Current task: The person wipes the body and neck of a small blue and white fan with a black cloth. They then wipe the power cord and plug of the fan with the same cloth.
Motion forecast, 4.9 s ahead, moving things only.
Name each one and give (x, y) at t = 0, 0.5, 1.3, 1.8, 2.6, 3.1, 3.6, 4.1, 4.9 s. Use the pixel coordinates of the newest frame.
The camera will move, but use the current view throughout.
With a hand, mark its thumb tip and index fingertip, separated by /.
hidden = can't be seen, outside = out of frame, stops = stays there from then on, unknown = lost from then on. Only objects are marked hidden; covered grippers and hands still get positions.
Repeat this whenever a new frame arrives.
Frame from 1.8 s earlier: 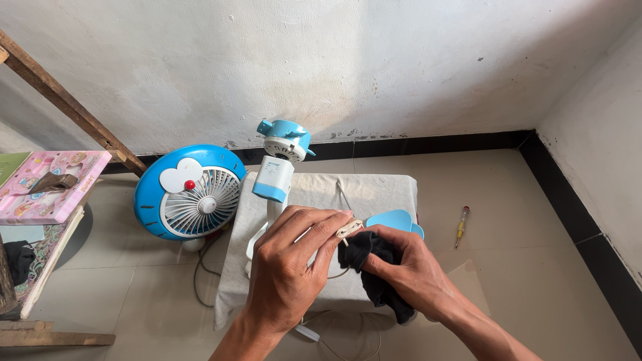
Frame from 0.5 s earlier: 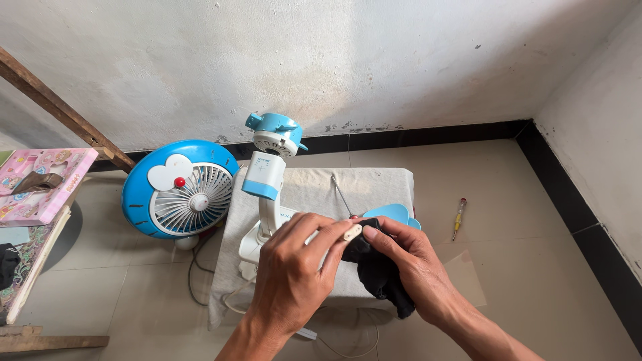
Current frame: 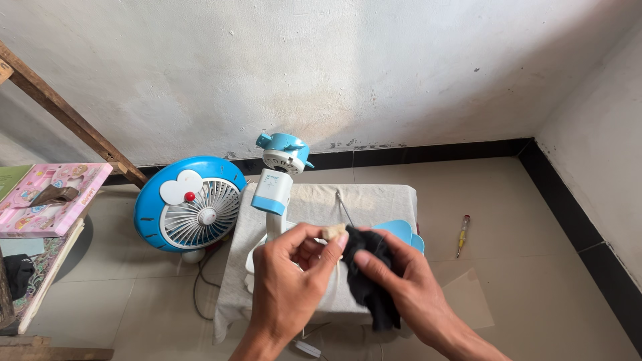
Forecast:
black cloth: (371, 281) (373, 285) (377, 291) (373, 301) (362, 302) (376, 301) (370, 300) (380, 304) (387, 299)
white power cord with plug and switch: (334, 237) (344, 236) (325, 226) (281, 236) (292, 262) (280, 243) (298, 260) (302, 265) (321, 274)
left hand: (341, 240)/(336, 241) (349, 241)/(349, 244) (343, 230)/(352, 250) (248, 209)/(275, 216) (291, 244)/(299, 251) (237, 231)/(252, 214) (291, 249)/(309, 247) (281, 261)/(287, 235) (334, 294)/(303, 280)
right hand: (361, 255)/(352, 237) (356, 266)/(354, 250) (354, 278)/(349, 272) (349, 299)/(347, 290) (343, 305)/(339, 287) (357, 297)/(352, 278) (346, 296)/(342, 285) (359, 299)/(354, 283) (361, 300)/(354, 280)

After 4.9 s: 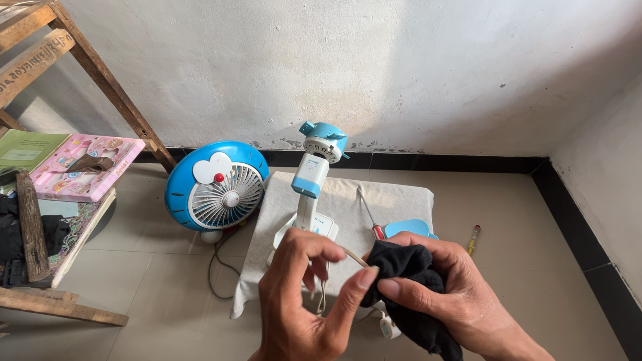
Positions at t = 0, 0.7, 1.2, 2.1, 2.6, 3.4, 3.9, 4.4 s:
black cloth: (409, 286) (402, 281) (404, 280) (393, 293) (400, 272) (378, 247) (388, 255) (416, 257)
white power cord with plug and switch: (351, 256) (332, 252) (328, 267) (361, 284) (365, 260) (352, 265) (355, 249) (375, 261)
left hand: (368, 271)/(337, 258) (309, 229)/(300, 241) (354, 260)/(331, 283) (356, 253)/(360, 280) (360, 252)/(332, 284) (348, 254)/(358, 243) (352, 251)/(361, 251) (356, 265)/(370, 266)
right hand: (386, 284)/(377, 267) (378, 291)/(371, 269) (377, 293)/(371, 270) (358, 327)/(355, 274) (365, 280)/(368, 238) (367, 273)/(356, 228) (384, 271)/(369, 228) (395, 255)/(387, 229)

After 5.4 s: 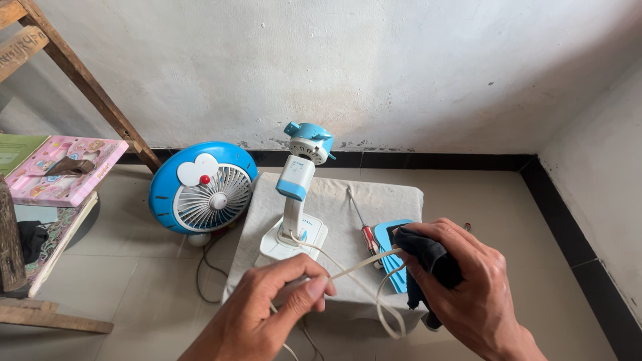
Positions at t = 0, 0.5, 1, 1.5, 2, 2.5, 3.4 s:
black cloth: (427, 261) (419, 258) (413, 239) (414, 224) (389, 220) (392, 217) (386, 226)
white power cord with plug and switch: (359, 265) (366, 265) (364, 255) (367, 252) (361, 236) (363, 230) (358, 260)
left hand: (323, 274)/(324, 296) (360, 280)/(360, 283) (356, 283)/(338, 280) (345, 277)/(334, 274) (353, 248)/(343, 253) (353, 239)/(351, 249) (348, 280)/(346, 277)
right hand: (400, 259)/(407, 231) (393, 253)/(398, 227) (396, 240)/(393, 209) (395, 219)/(398, 195) (384, 222)/(368, 192) (375, 215)/(374, 192) (365, 227)/(366, 205)

